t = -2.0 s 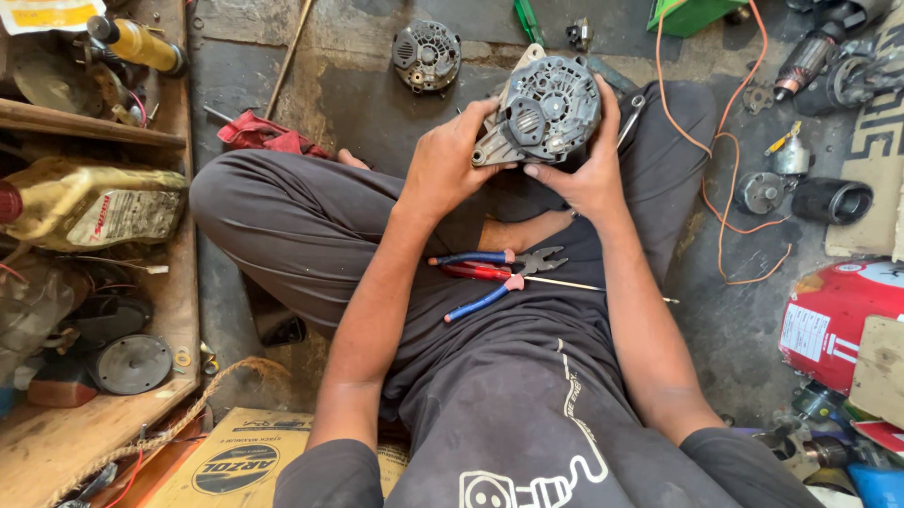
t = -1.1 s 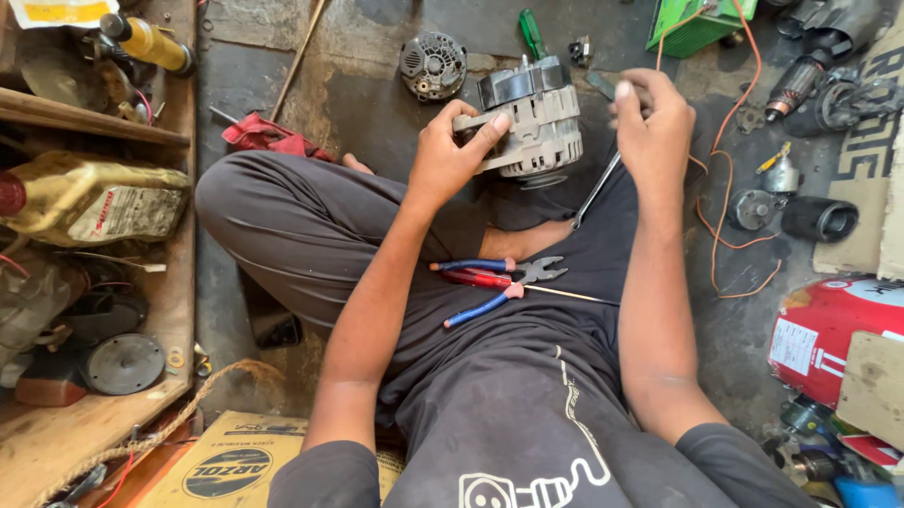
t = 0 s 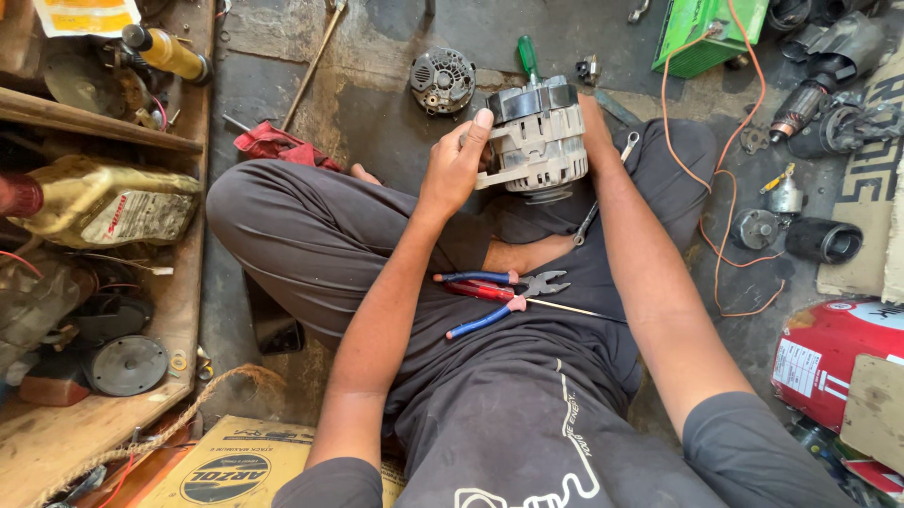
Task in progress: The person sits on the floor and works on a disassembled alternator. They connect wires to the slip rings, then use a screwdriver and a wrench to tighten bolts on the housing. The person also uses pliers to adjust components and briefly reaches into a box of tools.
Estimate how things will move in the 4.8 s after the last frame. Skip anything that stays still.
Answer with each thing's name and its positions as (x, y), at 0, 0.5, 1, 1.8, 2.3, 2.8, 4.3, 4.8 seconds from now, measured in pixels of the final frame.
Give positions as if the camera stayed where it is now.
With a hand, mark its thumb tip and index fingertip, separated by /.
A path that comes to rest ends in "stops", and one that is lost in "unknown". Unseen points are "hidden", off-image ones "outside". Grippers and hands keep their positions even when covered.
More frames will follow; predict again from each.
silver alternator with black rear cover: (537, 138) (537, 139) (539, 139) (542, 142) (555, 158) (555, 140) (541, 137) (550, 136)
green-handled screwdriver with yellow shaft: (528, 62) (724, 134) (624, 159) (605, 160) (618, 184) (621, 170) (857, 185) (670, 146)
left hand: (484, 117)/(484, 149) (488, 116)/(482, 134) (484, 116)/(483, 158) (492, 121)/(500, 153) (504, 166)/(489, 171) (500, 154)/(489, 157) (611, 187)/(637, 106) (559, 200)/(516, 62)
right hand: (554, 104)/(558, 103) (650, 127)/(665, 110) (640, 143)/(641, 123) (596, 125)/(582, 146) (630, 158)/(611, 175) (623, 140)/(609, 158) (754, 172)/(841, 107) (740, 147)/(743, 89)

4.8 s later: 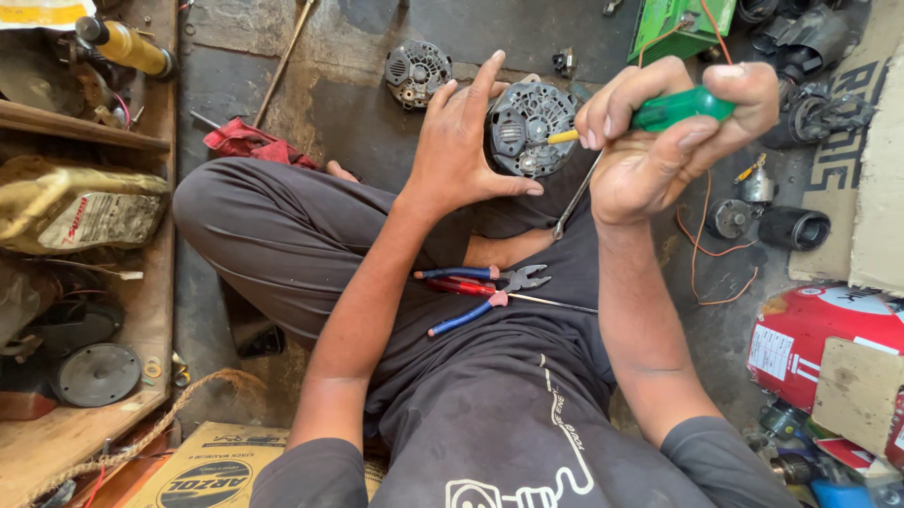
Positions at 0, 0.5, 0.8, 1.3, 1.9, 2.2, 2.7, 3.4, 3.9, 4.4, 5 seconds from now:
green-handled screwdriver with yellow shaft: (638, 120) (649, 127) (604, 100) (622, 100) (611, 114) (608, 118) (630, 104) (574, 97) (572, 99) (633, 98) (638, 127)
left hand: (541, 194)/(495, 54) (535, 198)/(512, 72) (538, 196)/(512, 71) (545, 192)/(508, 78) (547, 193)/(512, 82) (545, 194)/(513, 82) (546, 196)/(514, 77) (546, 201)/(512, 87) (546, 196)/(513, 83) stops
right hand: (716, 135)/(718, 77) (727, 107)/(747, 81) (703, 53)/(656, 55) (720, 45)/(668, 73) (703, 59)/(641, 94) (688, 68)/(647, 118) (726, 46)/(686, 50) (704, 72)/(655, 110) (691, 96)/(655, 138) (725, 77)/(647, 90) (745, 114)/(680, 88)

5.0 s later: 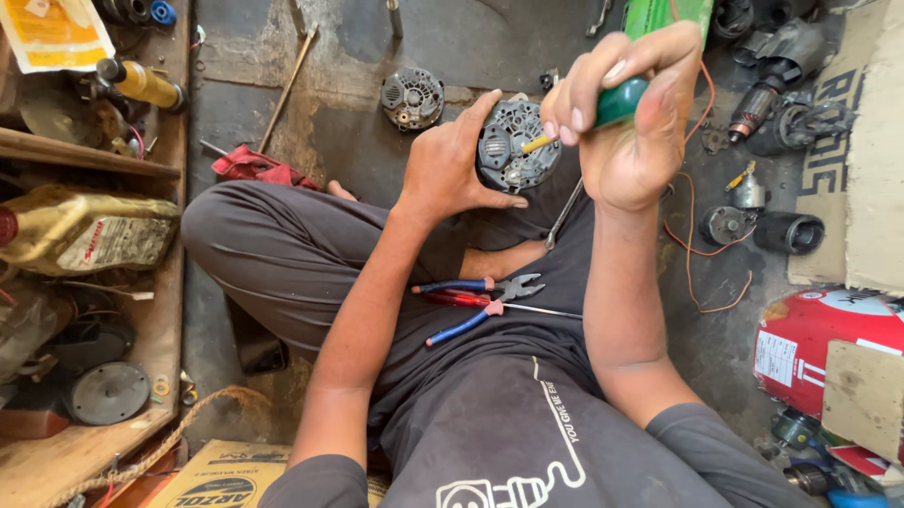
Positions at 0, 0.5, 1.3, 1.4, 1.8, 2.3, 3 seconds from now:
green-handled screwdriver with yellow shaft: (589, 116) (592, 116) (594, 101) (596, 97) (600, 99) (590, 93) (595, 101)
left hand: (525, 206)/(493, 87) (513, 144)/(531, 97) (548, 141)/(559, 115) (551, 145)/(552, 118) (564, 146)/(534, 116) (530, 134)/(545, 128) (481, 127)/(508, 74)
right hand: (676, 96)/(625, 79) (675, 90)/(621, 81) (702, 64)/(614, 69) (688, 62)/(629, 66) (694, 49)/(615, 82) (681, 47)/(604, 72) (707, 57)/(614, 71)

